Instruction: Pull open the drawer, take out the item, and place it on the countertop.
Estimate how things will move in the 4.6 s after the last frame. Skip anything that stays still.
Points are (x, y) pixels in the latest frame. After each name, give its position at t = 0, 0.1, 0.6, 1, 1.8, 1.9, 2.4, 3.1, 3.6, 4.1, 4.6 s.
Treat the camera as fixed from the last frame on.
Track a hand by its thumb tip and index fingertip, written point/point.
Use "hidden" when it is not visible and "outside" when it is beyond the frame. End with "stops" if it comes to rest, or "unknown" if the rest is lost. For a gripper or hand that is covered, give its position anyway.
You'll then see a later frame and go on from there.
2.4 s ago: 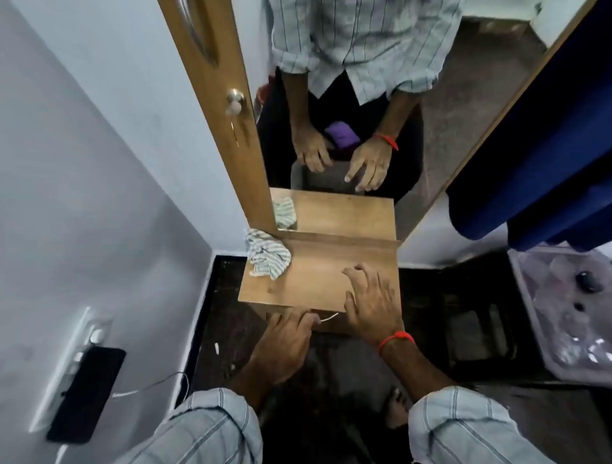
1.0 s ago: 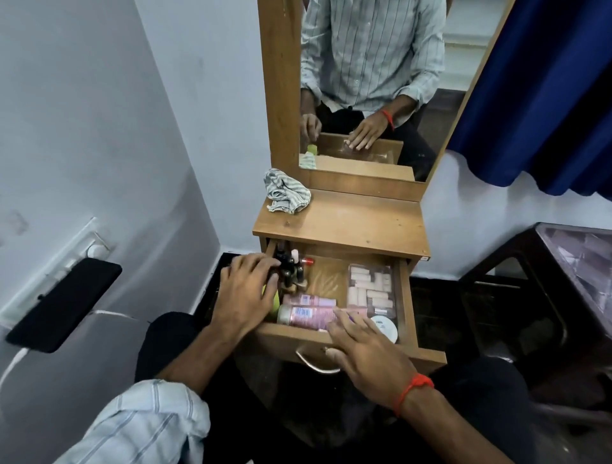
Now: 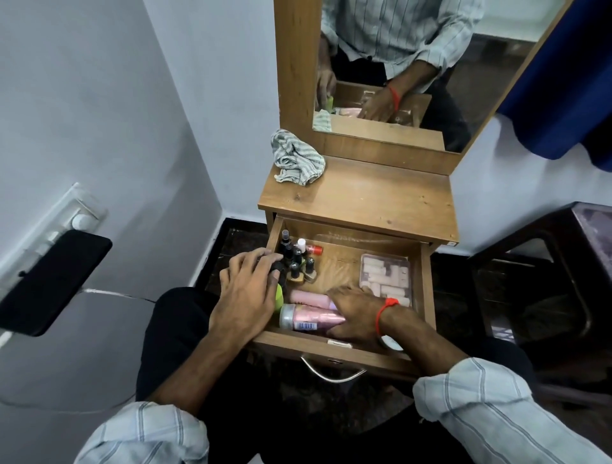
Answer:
pink cosmetic tubes: (314, 314) (318, 309) (407, 184) (404, 192) (453, 184) stops
lime green bottle: (279, 298) (279, 298) (279, 298) (279, 298) (280, 293) (283, 296) (329, 172) (336, 154) stops
amber and beige nail polish pair: (303, 271) (303, 271) (303, 271) (303, 271) (305, 275) (307, 274) (369, 173) (370, 164) stops
green and white-capped nail polish pair: (298, 255) (298, 255) (298, 255) (298, 255) (298, 255) (298, 255) (298, 255) (298, 255) (296, 260) (344, 224) (347, 194)
dark blue cosmetic bottle pair: (285, 246) (285, 246) (285, 246) (285, 246) (285, 246) (285, 246) (285, 246) (285, 246) (289, 254) (292, 261) (307, 208)
left hand: (274, 273)/(281, 257) (275, 273)/(281, 258) (279, 273)/(283, 259) (279, 273)/(282, 257) (294, 294)/(285, 270) (295, 291)/(288, 271) (336, 172)/(333, 151) (300, 169)/(300, 165) (290, 243)/(294, 221) (288, 256)/(294, 247) (308, 196)/(312, 197)
right hand: (333, 339)/(336, 306) (339, 327)/(350, 311) (398, 194)/(410, 182) (403, 182)/(416, 166) (303, 275)/(295, 263) (313, 272)/(305, 265) (369, 178)/(362, 174) (354, 171)/(363, 151) (293, 263)/(296, 246) (342, 218)/(345, 212) (343, 189)/(345, 184)

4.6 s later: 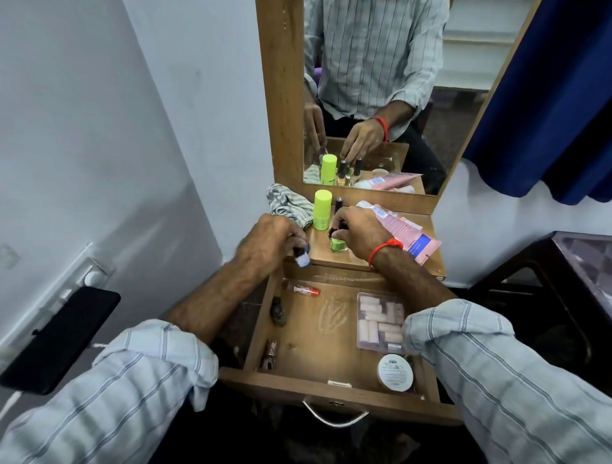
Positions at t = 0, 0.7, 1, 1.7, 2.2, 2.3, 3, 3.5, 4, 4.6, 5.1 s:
dark blue cosmetic bottle pair: (301, 254) (316, 236) (316, 232) stops
small red-capped tube: (306, 290) (306, 290) (306, 290) (297, 313) (367, 269) (383, 259) (377, 247) (382, 250) stops
black-capped clear glass bottle: (277, 314) (277, 314) (277, 314) (284, 307) (288, 303) (296, 281) (288, 228) stops
small pinkish-brown nail polish: (276, 301) (276, 301) (276, 301) (276, 301) (276, 301) (276, 301) (276, 301) (276, 301) (297, 276) (323, 234) (326, 236)
black-capped clear glass bottle: (270, 355) (270, 355) (270, 355) (270, 355) (270, 355) (270, 355) (270, 355) (270, 355) (277, 355) (367, 258) (368, 240)
left hand: (302, 243)/(305, 243) (325, 235)/(329, 227) (317, 243)/(326, 228) (280, 317)/(279, 298) (288, 305)/(296, 288) (293, 280)/(297, 266) (292, 238)/(288, 211) (283, 309)/(276, 290) (295, 284)/(296, 265) (328, 238)/(326, 223) (330, 237)/(332, 216)
right hand: (334, 234)/(335, 229) (333, 237)/(333, 203) (336, 238)/(339, 219) (295, 311)/(302, 301) (367, 274)/(371, 266) (380, 261)/(386, 256) (373, 257)/(383, 245) (303, 334)/(295, 334) (290, 352)/(280, 340) (369, 275)/(368, 255) (358, 248)/(367, 238)

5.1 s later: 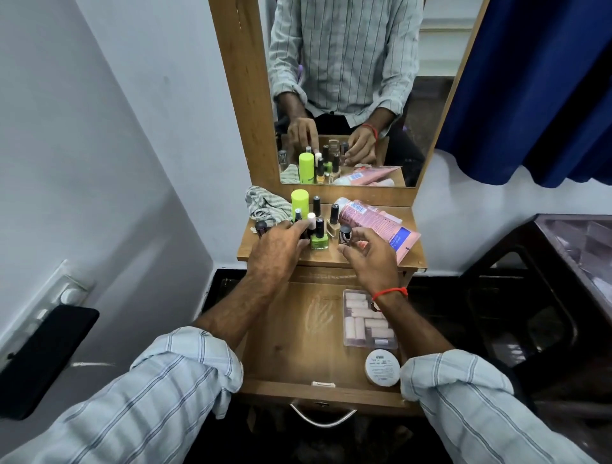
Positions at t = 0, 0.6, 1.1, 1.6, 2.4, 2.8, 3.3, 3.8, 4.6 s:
round white jar: (382, 368) (382, 368) (382, 368) (384, 371) (388, 207) (378, 199) stops
clear plastic box of false nails: (368, 320) (368, 320) (368, 316) (366, 319) (338, 313) (348, 299) (388, 235) (377, 209) (375, 222)
left hand: (308, 237)/(309, 215) (319, 293)/(318, 277) (369, 318)/(346, 287) (373, 321)/(334, 289) (323, 296)/(312, 283) (333, 282)/(321, 270) (352, 243)/(332, 235) (288, 283)/(293, 282) (293, 293)/(298, 291)
right hand: (337, 246)/(345, 235) (343, 249)/(352, 230) (388, 375)/(374, 335) (388, 378)/(369, 339) (389, 203)/(405, 201) (397, 195)/(403, 200) (413, 235)/(412, 224) (390, 210)/(399, 201) (364, 260)/(384, 207)

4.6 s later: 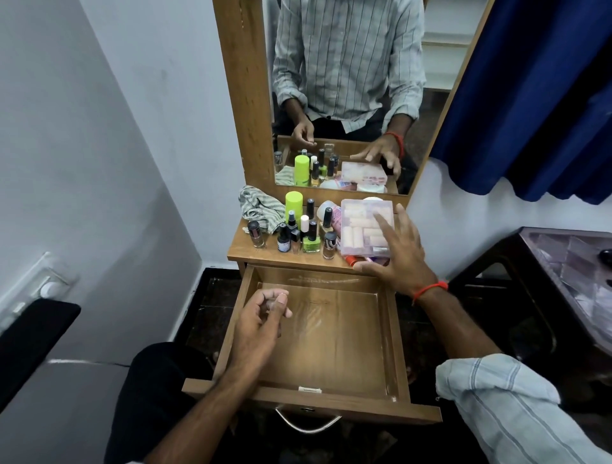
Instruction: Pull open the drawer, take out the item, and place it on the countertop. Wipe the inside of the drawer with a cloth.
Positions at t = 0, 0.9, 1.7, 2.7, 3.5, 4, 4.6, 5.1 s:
striped cloth: (261, 208) (261, 208) (266, 210) (227, 251) (303, 313) (294, 310) (298, 287) (330, 294)
clear plastic box of false nails: (367, 228) (361, 217) stops
left hand: (283, 295)/(288, 293) (284, 302)/(288, 299) (267, 187)/(243, 199) (214, 237)/(214, 221) (259, 336)/(277, 303) (251, 335)/(271, 294) (252, 342)/(272, 294) (257, 345)/(273, 295)
right hand: (355, 265)/(377, 213) (354, 247)/(368, 214) (334, 290)/(324, 281) (314, 296)/(309, 274) (290, 343)/(280, 316) (293, 330)/(278, 308) (310, 308)/(299, 292) (345, 320)/(349, 309)

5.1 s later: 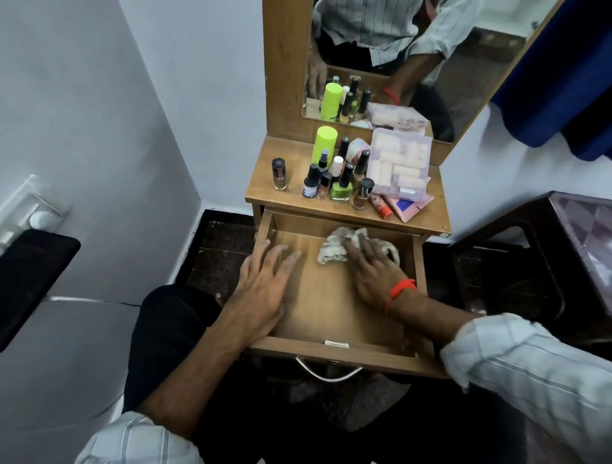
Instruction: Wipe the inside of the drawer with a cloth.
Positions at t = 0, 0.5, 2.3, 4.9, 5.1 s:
striped cloth: (352, 247) (356, 248) (331, 284) (386, 286) (385, 321)
left hand: (277, 294)/(296, 244) (275, 296)/(290, 246) (268, 268)/(262, 237) (272, 291)/(285, 259) (274, 287)/(285, 256)
right hand: (370, 275)/(372, 263) (350, 273)/(366, 289) (329, 291)/(318, 283) (394, 307)/(402, 306) (381, 329)/(381, 338)

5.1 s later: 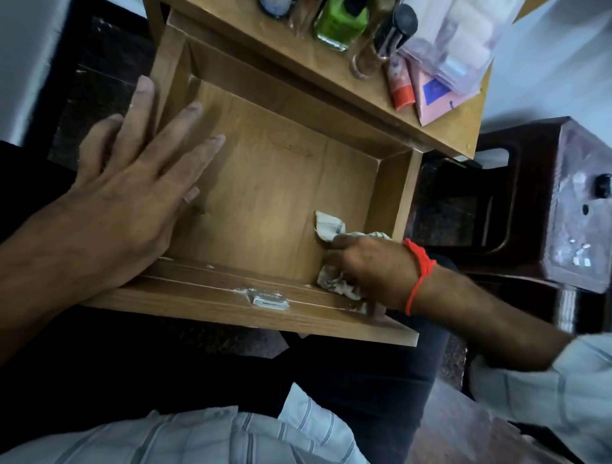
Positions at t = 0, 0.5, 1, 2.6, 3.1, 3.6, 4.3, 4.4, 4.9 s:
striped cloth: (342, 255) (351, 275) (354, 276) hidden (230, 121) (194, 247) (334, 187) (330, 187) (184, 19)
right hand: (336, 267)/(331, 271) (355, 300)/(334, 304) (351, 296)/(346, 303) unknown

